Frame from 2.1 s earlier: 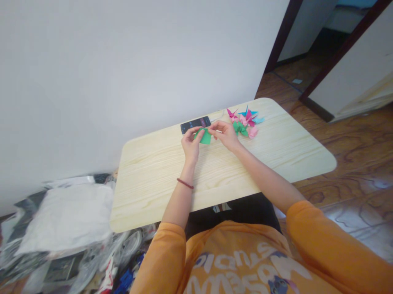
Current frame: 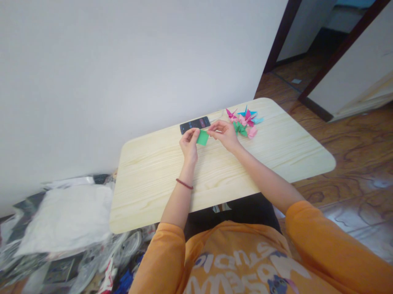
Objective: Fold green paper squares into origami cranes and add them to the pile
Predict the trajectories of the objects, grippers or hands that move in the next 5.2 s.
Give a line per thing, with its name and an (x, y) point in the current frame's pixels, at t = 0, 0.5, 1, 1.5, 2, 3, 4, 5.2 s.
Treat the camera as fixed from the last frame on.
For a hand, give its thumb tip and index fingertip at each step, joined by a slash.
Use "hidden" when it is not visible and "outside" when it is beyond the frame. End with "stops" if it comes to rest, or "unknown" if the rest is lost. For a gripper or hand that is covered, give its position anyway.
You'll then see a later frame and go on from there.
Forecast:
right hand: (206, 132)/(210, 130) (204, 136)/(206, 130) (207, 132)/(208, 127) (206, 135)/(206, 126) (206, 130)/(205, 129) (205, 132)/(208, 132) (205, 135)/(208, 138) (205, 139)/(209, 141)

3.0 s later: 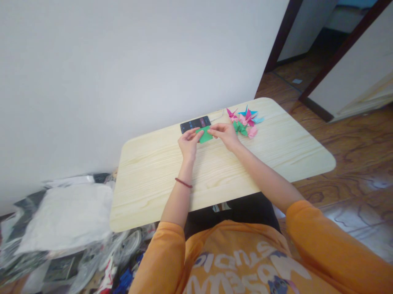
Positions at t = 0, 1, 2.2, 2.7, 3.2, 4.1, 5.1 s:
left hand: (203, 130)/(199, 129) (201, 130)/(196, 129) (195, 130)/(192, 129) (206, 134)/(203, 126) (210, 137)/(207, 128) (209, 137)/(207, 133) (205, 134)/(203, 135)
right hand: (206, 131)/(209, 131) (205, 134)/(209, 138) (205, 138)/(209, 141) (207, 135)/(208, 137) (208, 127)/(206, 134) (209, 133)/(211, 133) (208, 137)/(207, 137)

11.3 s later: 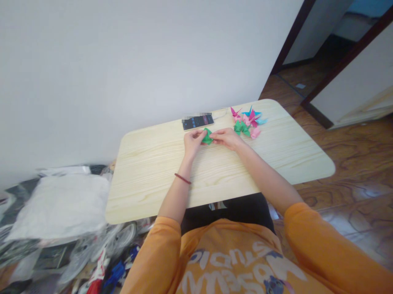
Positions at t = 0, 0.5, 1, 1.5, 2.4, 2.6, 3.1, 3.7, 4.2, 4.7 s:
left hand: (209, 130)/(207, 133) (209, 130)/(207, 134) (209, 130)/(207, 133) (211, 131)/(208, 134) (209, 132)/(206, 134) (209, 131)/(206, 134) (207, 130)/(205, 136) (209, 133)/(206, 135) (208, 133)/(206, 135) (201, 129)/(198, 130)

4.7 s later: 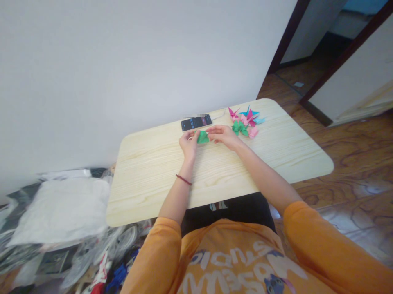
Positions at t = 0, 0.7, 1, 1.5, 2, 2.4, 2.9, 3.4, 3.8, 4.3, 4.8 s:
green origami paper: (203, 137) (209, 131) (210, 132) (210, 133) (210, 135) (211, 137) (211, 136) (211, 135) (212, 136) stops
left hand: (199, 130)/(197, 131) (206, 131)/(204, 127) (207, 130)/(206, 129) (207, 131)/(206, 132) (208, 130)/(208, 134) (210, 134)/(208, 133) (209, 132)/(207, 134) (210, 133)/(208, 134) (211, 134)/(208, 135) stops
right hand: (206, 137)/(206, 132) (210, 130)/(210, 128) (211, 132)/(211, 130) (209, 130)/(212, 128) stops

